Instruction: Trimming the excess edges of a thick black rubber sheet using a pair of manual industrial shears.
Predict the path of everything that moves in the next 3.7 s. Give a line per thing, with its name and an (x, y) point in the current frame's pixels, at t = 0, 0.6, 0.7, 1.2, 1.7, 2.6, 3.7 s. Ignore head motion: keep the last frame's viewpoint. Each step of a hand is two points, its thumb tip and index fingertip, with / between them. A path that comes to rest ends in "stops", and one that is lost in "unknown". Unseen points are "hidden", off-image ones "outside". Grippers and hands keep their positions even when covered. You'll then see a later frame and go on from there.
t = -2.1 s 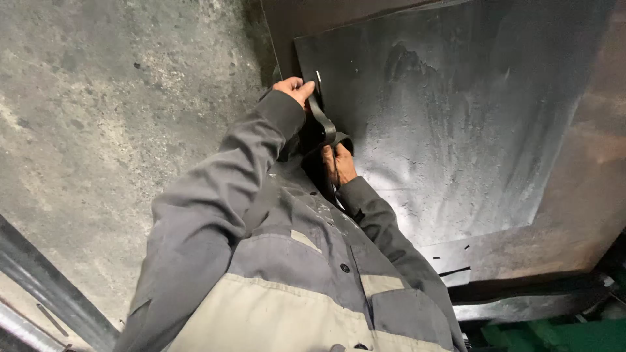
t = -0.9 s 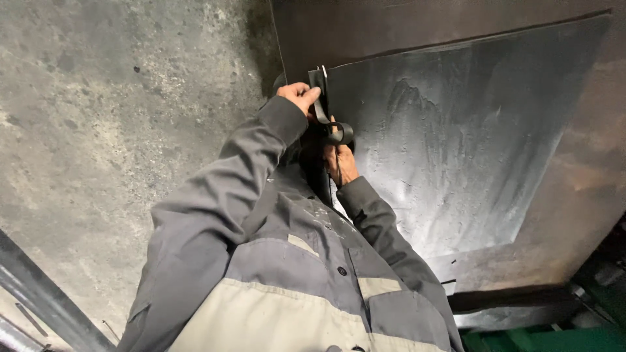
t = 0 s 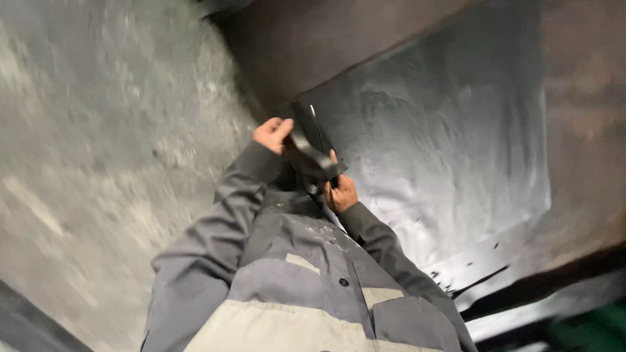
metal industrial shears: (320, 140) (438, 270) (449, 286) (490, 320) (496, 332) (469, 320) hidden
long black rubber strip: (315, 161) (418, 242) (481, 273) (455, 303) (463, 290) (438, 272) (399, 312)
left hand: (290, 122)/(288, 130) (424, 242)/(421, 225) (487, 276)/(480, 268) (492, 299)/(490, 288) (502, 313)/(499, 303) (484, 309)/(481, 300) outside
right hand: (326, 179)/(332, 152) (425, 285)/(447, 270) (436, 298)/(458, 287) (475, 338)/(484, 319) (485, 350)/(489, 327) (458, 332)/(463, 319) (426, 239)/(408, 232)

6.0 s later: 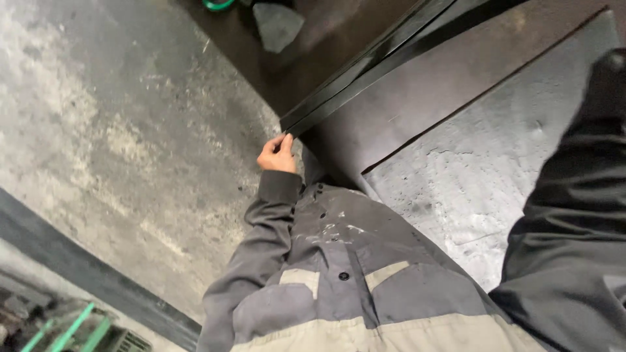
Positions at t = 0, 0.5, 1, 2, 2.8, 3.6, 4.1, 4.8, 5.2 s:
metal industrial shears: hidden hidden hidden hidden (487, 267) (487, 267) (487, 267) (485, 266) (495, 278)
large black rubber sheet: (494, 166) (494, 166) (494, 166) (494, 166) (494, 166) (494, 166) (484, 183) (487, 177) (483, 182)
long black rubber strip: (377, 57) (391, 45) (428, 5) (413, 36) (413, 36) hidden hidden hidden hidden
left hand: (288, 136)/(285, 136) (285, 137)/(281, 137) (278, 137)/(275, 139) (269, 142)/(266, 143) (291, 212)/(291, 208) (393, 260)/(384, 253) (418, 238)/(414, 242) (426, 245)/(417, 243) (418, 247)/(408, 246)

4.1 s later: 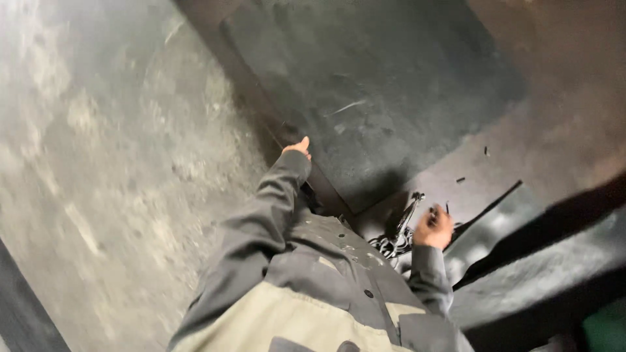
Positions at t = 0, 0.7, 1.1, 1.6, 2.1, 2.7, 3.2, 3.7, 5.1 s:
metal industrial shears: (406, 221) (410, 218) (418, 224) (398, 221) (393, 233) (385, 243) (378, 248) (362, 235) (363, 236)
large black rubber sheet: (367, 83) (358, 70) (356, 81) (349, 84) (349, 94) (385, 141) (370, 175) (381, 182) (366, 135)
left hand: (306, 135)/(306, 147) (310, 135)/(307, 144) (306, 147)/(302, 157) (308, 150)/(312, 157) (312, 153)/(311, 168) (344, 207)/(341, 207) (345, 217)/(343, 219) stops
right hand: (428, 213)/(435, 206) (387, 236)/(411, 228) (392, 238)/(410, 231) (394, 225)/(381, 220) (390, 243)/(378, 243) (386, 263)/(386, 247) (389, 265)/(382, 252) (373, 252)/(366, 239) (365, 252)/(362, 237)

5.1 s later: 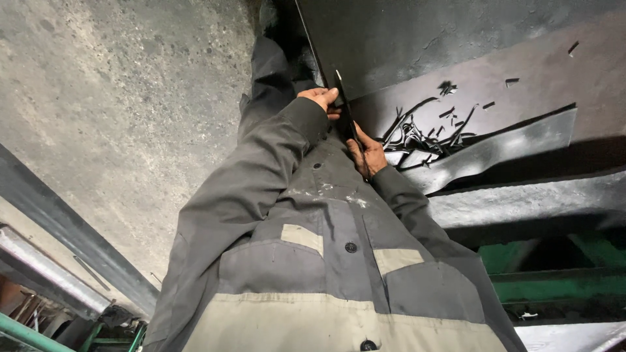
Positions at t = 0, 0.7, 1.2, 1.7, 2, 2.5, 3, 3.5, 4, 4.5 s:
metal industrial shears: (349, 113) (350, 103) (342, 88) (340, 90) (334, 56) (331, 59) (325, 29) (323, 23) (321, 20) outside
long black rubber strip: (335, 102) (340, 96) (335, 93) (335, 90) (340, 88) (332, 83) (333, 76) (327, 65) (325, 59) (315, 33)
left hand: (335, 90)/(335, 92) (331, 77)/(335, 83) (324, 56)/(327, 61) (323, 57)/(325, 64) (325, 57)/(328, 63) (314, 28)/(316, 33) (314, 23)/(316, 30) outside outside outside
right hand: (348, 141)/(351, 121) (352, 132)/(360, 105) (340, 119)/(347, 89) (337, 119)/(348, 87) (333, 94)/(342, 58) (331, 91)/(337, 60) (322, 77)/(333, 33) (322, 60)/(329, 24) (320, 63)/(332, 21) (303, 28)/outside

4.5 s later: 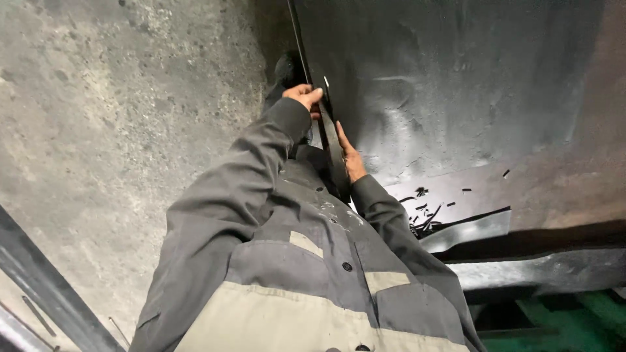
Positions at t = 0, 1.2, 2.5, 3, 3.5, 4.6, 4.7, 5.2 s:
metal industrial shears: (334, 120) (327, 91) (322, 61) (322, 68) (319, 36) (314, 30) (310, 8) outside
long black rubber strip: (332, 147) (330, 130) (324, 103) (319, 100) (318, 104) (308, 70) (306, 69) (307, 56)
left hand: (321, 90)/(321, 90) (315, 65)/(313, 67) (308, 29)/(310, 33) (309, 34)/(310, 40) (313, 52)/(314, 54) outside/(300, 3) outside/(302, 6) outside
right hand: (327, 150)/(338, 121) (323, 125)/(334, 96) (317, 93)/(327, 66) (315, 99)/(326, 69) (316, 73)/(329, 39) (309, 60)/(323, 30) (305, 44)/(319, 9) (306, 30)/outside

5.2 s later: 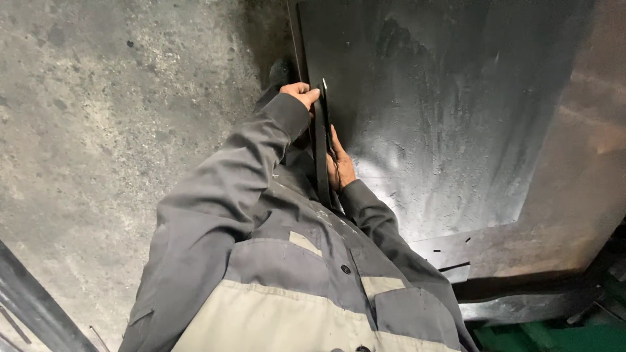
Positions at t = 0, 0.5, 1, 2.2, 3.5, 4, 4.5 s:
metal industrial shears: (328, 123) (325, 123) (327, 95) (322, 58) (320, 60) (318, 46) (338, 78)
long black rubber strip: (321, 161) (317, 158) (316, 152) (313, 129) (310, 106) (309, 108) (318, 106)
left hand: (318, 90)/(318, 93) (315, 89)/(314, 96) (319, 93)/(316, 96) (312, 63)/(310, 66) (307, 34)/(302, 39) (308, 37)/(306, 44) (334, 49)/(337, 53)
right hand: (324, 151)/(332, 125) (323, 150)/(331, 124) (322, 122)/(330, 97) (325, 87)/(331, 63) (315, 91)/(324, 68) (313, 79)/(323, 56) (330, 112)/(343, 88)

